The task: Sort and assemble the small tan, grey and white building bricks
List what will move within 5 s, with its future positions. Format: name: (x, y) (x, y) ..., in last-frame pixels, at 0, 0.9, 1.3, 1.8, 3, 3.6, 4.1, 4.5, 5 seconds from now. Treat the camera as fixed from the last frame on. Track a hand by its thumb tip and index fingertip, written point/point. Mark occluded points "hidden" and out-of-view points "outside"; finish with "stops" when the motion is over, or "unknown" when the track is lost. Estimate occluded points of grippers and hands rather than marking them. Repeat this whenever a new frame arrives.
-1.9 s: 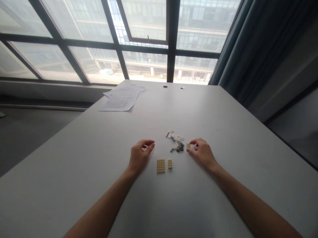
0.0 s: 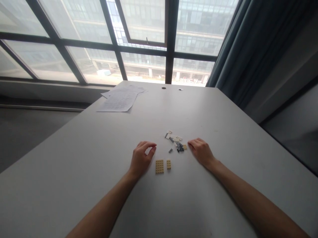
long grey brick: hidden (165, 147) (165, 152) hidden (144, 139) (144, 139) (144, 139) (144, 139) (151, 139)
left hand: (155, 147)/(156, 147) (166, 154)/(164, 143) (167, 155)/(166, 146) (146, 141)/(147, 139) (158, 174)/(159, 162) (159, 172)/(159, 161) (159, 173)/(159, 159) (152, 156)/(150, 147) (154, 142)/(153, 137)
right hand: (190, 144)/(188, 146) (167, 145)/(166, 145) (168, 156)/(166, 148) (175, 151)/(174, 147) (165, 173)/(164, 160) (166, 172)/(164, 160) (171, 169)/(168, 160) (171, 169)/(169, 160) (175, 160)/(173, 155)

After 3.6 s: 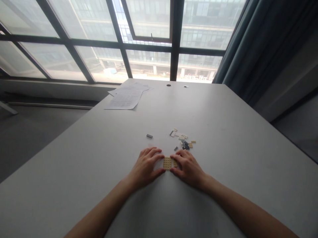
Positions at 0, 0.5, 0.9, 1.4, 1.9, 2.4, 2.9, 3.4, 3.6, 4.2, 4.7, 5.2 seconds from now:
long grey brick: (150, 136) (150, 136) (150, 136) (157, 136) (180, 152) (180, 153) (159, 144) (159, 144) (159, 144) (177, 153) (181, 157) (184, 161)
left hand: (164, 169)/(165, 158) (164, 170)/(165, 156) (157, 153)/(156, 145) (159, 139)/(158, 135) (180, 156)/(183, 150) (180, 156)/(183, 148) (158, 146)/(160, 141) (159, 148)/(160, 142) (159, 148)/(160, 142) (179, 157)/(178, 149) (182, 161)/(183, 153) (173, 166)/(175, 156)
right hand: (172, 169)/(170, 158) (177, 167)/(174, 158) (177, 166)/(175, 158) (180, 158)/(179, 153) (181, 155)/(182, 152) (180, 156)/(178, 151) (176, 138)/(176, 132) (169, 135)/(169, 132) (169, 138)/(167, 134) (177, 152)/(176, 147) (182, 161)/(179, 153) (187, 163)/(185, 161)

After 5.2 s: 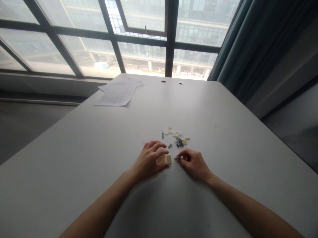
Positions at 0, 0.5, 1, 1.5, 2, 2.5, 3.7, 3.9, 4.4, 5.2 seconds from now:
long grey brick: (177, 158) (180, 157) (178, 155) (171, 157) (172, 160) (173, 156) (172, 160) (175, 161) (173, 160) (171, 161)
short tan brick: (169, 159) (174, 161) (175, 163) (175, 163) (175, 163) (175, 163) (178, 158) (179, 157) (176, 159) (173, 161)
left hand: (167, 164)/(168, 154) (174, 165)/(176, 159) (175, 161)/(176, 159) (174, 161)/(174, 152) (170, 157)/(175, 157) (173, 159)/(174, 155) (173, 163)/(175, 158) (170, 161)/(177, 160) (172, 158)/(173, 158) (160, 162)/(161, 150)
right hand: (180, 160)/(178, 158) (185, 158)/(183, 157) (177, 157)/(176, 155) (173, 156)/(169, 150) (174, 166)/(174, 163) (173, 160)/(175, 157) (178, 163)/(177, 155) (181, 162)/(177, 153) (177, 164)/(175, 156) (171, 166)/(170, 157)

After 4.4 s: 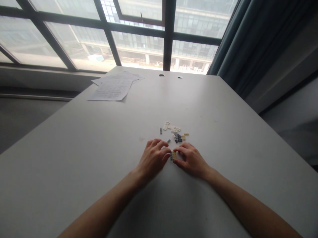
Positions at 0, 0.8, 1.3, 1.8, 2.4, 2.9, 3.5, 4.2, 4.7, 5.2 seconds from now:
long grey brick: (161, 131) (161, 131) (161, 131) (161, 131) (161, 131) (161, 131) (161, 131) (161, 131) (161, 131) (164, 138)
short tan brick: (174, 155) (172, 157) (178, 155) (175, 157) (172, 155) (173, 155) (169, 156) stops
left hand: (170, 154)/(171, 154) (158, 158)/(158, 146) (158, 156)/(158, 147) (158, 154)/(159, 147) (158, 155)/(161, 150) (158, 155)/(160, 149) (164, 165)/(169, 154) (165, 167)/(170, 157) (159, 137)/(159, 127) (164, 142)/(164, 136)
right hand: (175, 160)/(173, 152) (170, 162)/(168, 153) (172, 158)/(177, 153) (179, 157)/(174, 157) (179, 161)/(170, 147) (176, 161)/(171, 151) (179, 162)/(169, 151) (173, 162)/(169, 154) (180, 148)/(180, 141) (189, 140)/(188, 138)

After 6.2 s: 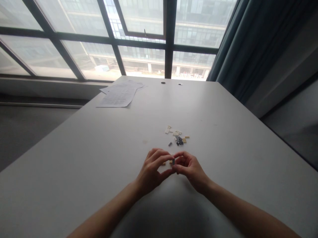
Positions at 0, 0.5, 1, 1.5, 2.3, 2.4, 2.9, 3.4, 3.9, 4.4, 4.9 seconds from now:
long grey brick: (173, 161) (173, 165) (185, 155) (182, 150) (182, 152) (182, 152) (182, 152) (182, 152) (181, 150) (180, 158) (183, 168)
left hand: (174, 169)/(174, 160) (173, 169)/(176, 161) (172, 168)/(171, 159) (164, 159)/(165, 154) (163, 158)/(165, 155) (163, 158)/(165, 155) (162, 158)/(165, 155) (177, 178)/(179, 170) (183, 192)/(185, 175) (180, 184)/(181, 176) (182, 186)/(182, 165)
right hand: (173, 168)/(175, 159) (172, 168)/(171, 166) (185, 159)/(183, 154) (183, 151)/(180, 149) (178, 141)/(174, 138) (178, 142)/(174, 138) (178, 141)/(177, 136) (185, 171)/(181, 163) (183, 153)/(179, 148) (181, 160)/(176, 155) (188, 174)/(182, 166)

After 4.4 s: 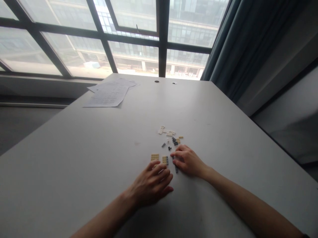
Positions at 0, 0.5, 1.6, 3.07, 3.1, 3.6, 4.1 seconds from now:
long grey brick: (173, 159) (176, 170) (175, 166) (171, 160) stops
wide grey brick: (177, 169) (179, 170) (177, 166) (174, 160) stops
left hand: (172, 186)/(174, 178) (175, 188)/(175, 166) (145, 150)/(144, 143) (146, 151)/(146, 146) stops
right hand: (174, 161)/(169, 156) (181, 176)/(176, 167) (176, 173)/(174, 161) (175, 148)/(174, 143) (176, 145)/(174, 140) (162, 131)/(163, 128) (179, 131)/(176, 130)

